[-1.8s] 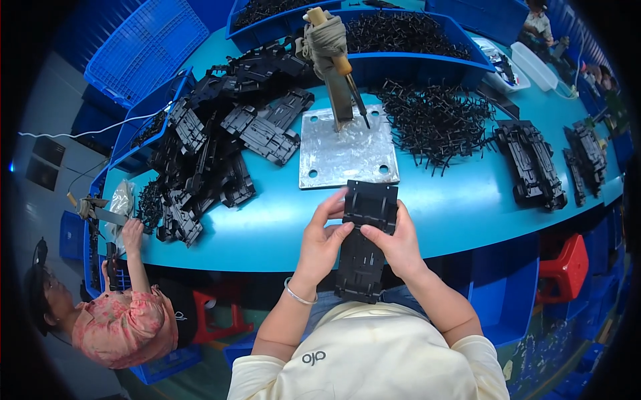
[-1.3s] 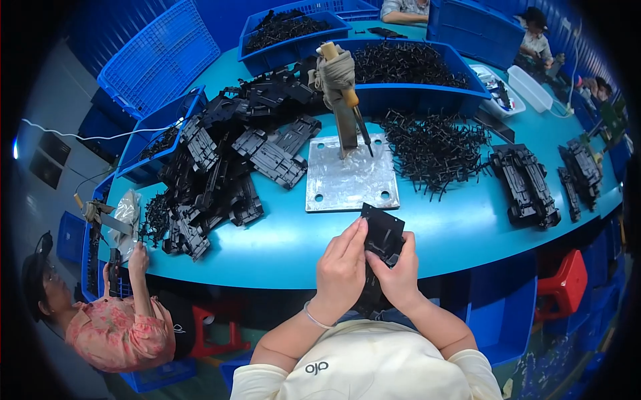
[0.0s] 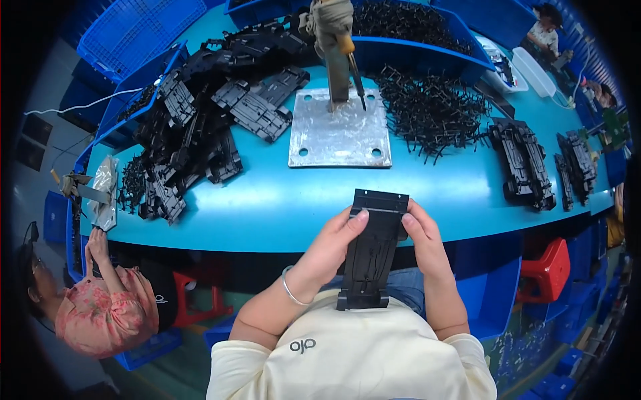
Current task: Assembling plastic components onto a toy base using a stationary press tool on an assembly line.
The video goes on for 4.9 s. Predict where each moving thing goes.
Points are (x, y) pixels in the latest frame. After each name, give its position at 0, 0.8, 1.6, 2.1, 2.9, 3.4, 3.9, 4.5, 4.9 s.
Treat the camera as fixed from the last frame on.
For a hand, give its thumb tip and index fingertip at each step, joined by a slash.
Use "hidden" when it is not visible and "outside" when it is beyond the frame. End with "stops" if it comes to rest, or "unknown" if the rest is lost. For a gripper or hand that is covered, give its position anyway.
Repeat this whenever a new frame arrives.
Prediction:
black plastic toy car chassis: (372, 250) (378, 216) (380, 166) (380, 164) (379, 167) (377, 166) (380, 164) (362, 163) (358, 165)
left hand: (365, 213)/(381, 211) (365, 167)/(372, 169) (361, 122)/(368, 126) (361, 116)/(368, 125) (359, 117)/(366, 125) (360, 116)/(368, 126) (360, 115)/(370, 124) (343, 118)/(348, 124) (338, 117)/(345, 126)
right hand: (404, 217)/(395, 216) (400, 170)/(393, 176) (395, 120)/(392, 130) (397, 119)/(392, 127) (396, 119)/(391, 130) (395, 117)/(390, 129) (397, 116)/(391, 127) (379, 128)/(374, 124) (378, 130)/(371, 124)

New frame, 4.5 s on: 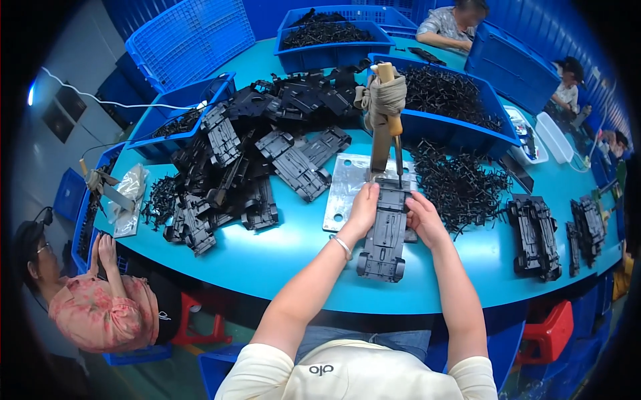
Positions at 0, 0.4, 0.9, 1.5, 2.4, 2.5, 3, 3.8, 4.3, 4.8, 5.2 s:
black plastic toy car chassis: (387, 230) (383, 232) (383, 233) (380, 233) (379, 233) (378, 232) (379, 232) (389, 232) (397, 217) stops
left hand: (375, 185)/(379, 190) (371, 184)/(375, 192) (372, 184)/(377, 192) (371, 183)/(379, 189) (370, 183)/(378, 192) (370, 183)/(378, 191) (369, 182)/(378, 191) (378, 184)/(381, 194) (391, 167)/(399, 179) (395, 168)/(405, 178) (395, 166)/(404, 178)
right hand: (407, 200)/(402, 194) (407, 202)/(400, 194) (408, 202)/(402, 194) (406, 200)/(399, 194) (405, 203)/(398, 196) (405, 202)/(397, 196) (406, 201)/(398, 198) (410, 200)/(405, 196) (429, 185)/(422, 188) stops

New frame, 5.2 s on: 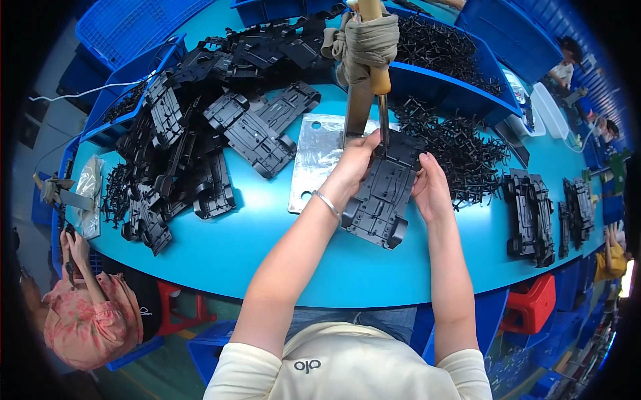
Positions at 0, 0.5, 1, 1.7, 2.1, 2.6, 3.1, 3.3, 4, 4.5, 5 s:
black plastic toy car chassis: (386, 189) (385, 189) (382, 186) (373, 166) (374, 164) (374, 163) (374, 164) (373, 163) (374, 163) (371, 164) (362, 157)
left hand: (378, 130)/(389, 144) (378, 131)/(390, 144) (373, 128)/(383, 142) (365, 153)/(348, 155) (366, 150)/(343, 156) (367, 148)/(341, 156) (368, 149)/(341, 157) (367, 150)/(340, 157) (367, 149)/(342, 157) (351, 152)/(331, 154) (340, 144)/(321, 143)
right hand: (425, 155)/(415, 154) (426, 156)/(416, 154) (422, 157)/(412, 152) (415, 165)/(402, 158) (421, 161)/(407, 156) (423, 160)/(404, 155) (419, 162)/(403, 159) (420, 162)/(403, 159) (422, 162)/(403, 157) (423, 162)/(403, 156) (415, 159)/(405, 152)

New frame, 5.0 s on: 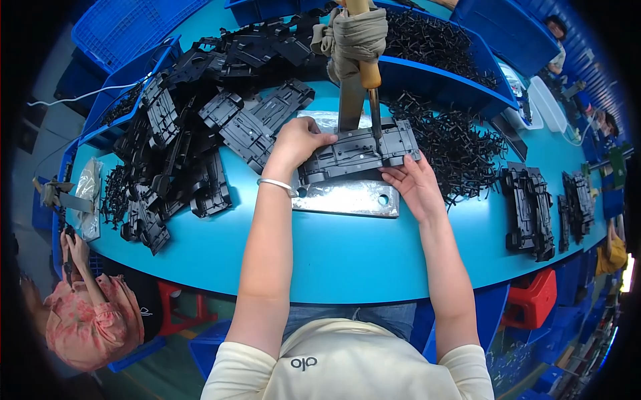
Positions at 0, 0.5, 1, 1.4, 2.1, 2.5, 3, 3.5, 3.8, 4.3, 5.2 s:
black plastic toy car chassis: (357, 153) (355, 153) (353, 152) (353, 152) (352, 152) (351, 152) (350, 152) (377, 174) (378, 226) (375, 251) (385, 255)
left hand: (334, 140)/(315, 139) (331, 138)/(314, 136) (330, 139)/(311, 137) (330, 139)/(311, 137) (328, 138)/(311, 136) (328, 137)/(310, 135) (329, 136)/(311, 134) (364, 174)/(348, 163) (387, 249)/(397, 224) (387, 282)/(401, 251) (385, 281)/(397, 255)
right hand: (409, 153)/(400, 147) (412, 153)/(397, 153) (412, 152)/(397, 153) (413, 151)/(398, 153) (412, 150)/(398, 152) (413, 151)/(398, 153) (412, 151)/(398, 153) (434, 158)/(422, 166) (434, 189)/(422, 184) (442, 221)/(437, 220) (438, 244)/(437, 232)

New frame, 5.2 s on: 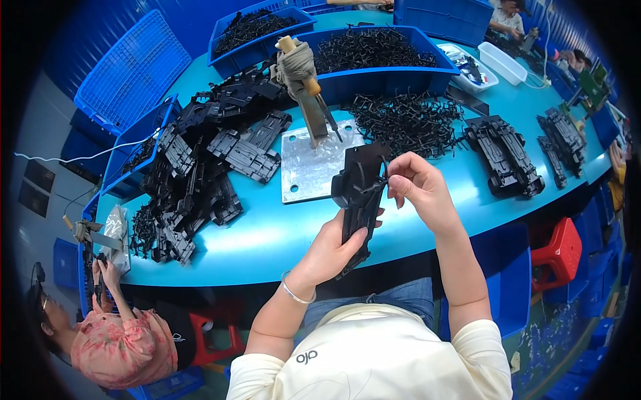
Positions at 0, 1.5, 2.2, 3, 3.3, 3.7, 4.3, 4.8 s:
black plastic toy car chassis: (359, 207) (509, 151) (517, 151) stops
black plastic toy car chassis: (244, 156) (244, 156) (246, 160) (290, 223) (288, 222) (295, 266) (317, 260) (316, 259)
left hand: (366, 230)/(372, 207) (392, 230)/(390, 210) (260, 182)/(247, 171) (241, 244)/(242, 249) (306, 226)/(282, 197) (285, 246)/(287, 234) (304, 248)/(308, 231) (307, 250)/(311, 233)
right hand: (390, 180)/(390, 174) (516, 159)/(521, 137) (438, 195)/(439, 188) (414, 182)/(410, 173) (420, 180)/(416, 173) (438, 161)/(434, 150) (436, 139)/(435, 132) (425, 121)/(425, 121)

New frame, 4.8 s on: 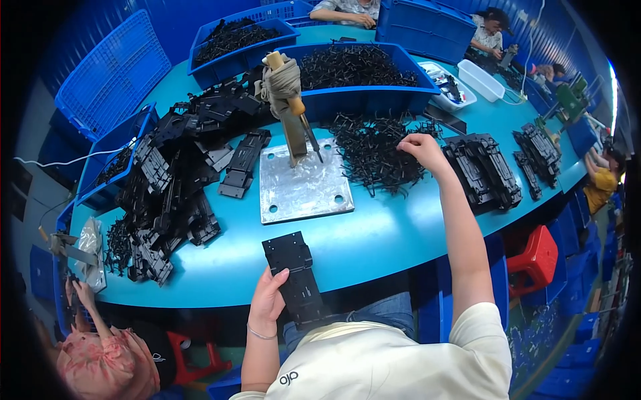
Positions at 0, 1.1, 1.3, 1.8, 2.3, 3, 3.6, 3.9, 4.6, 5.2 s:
black plastic toy car chassis: (296, 280) (298, 278) (297, 279) (320, 276) (327, 278) (328, 287) (323, 283) stops
small black plastic frame piece: (401, 149) (373, 239) (366, 226) (331, 259) (327, 260) (322, 262) stops
left hand: (287, 272)/(290, 254) (286, 266)/(288, 251) (286, 268)/(286, 251) (311, 266)/(310, 247) (313, 265)/(319, 250) (331, 270)/(318, 257) (324, 258)/(311, 251) (323, 257)/(310, 252) (320, 255)/(308, 249) (322, 261)/(310, 248)
right hand: (404, 141)/(404, 141) (369, 231)/(362, 228) (376, 221)/(370, 216) (346, 245)/(344, 246) (339, 248)/(338, 253) (339, 262)/(321, 248) (338, 264)/(339, 260) (333, 265)/(339, 265) (331, 263)/(335, 258) (326, 270)/(326, 240)

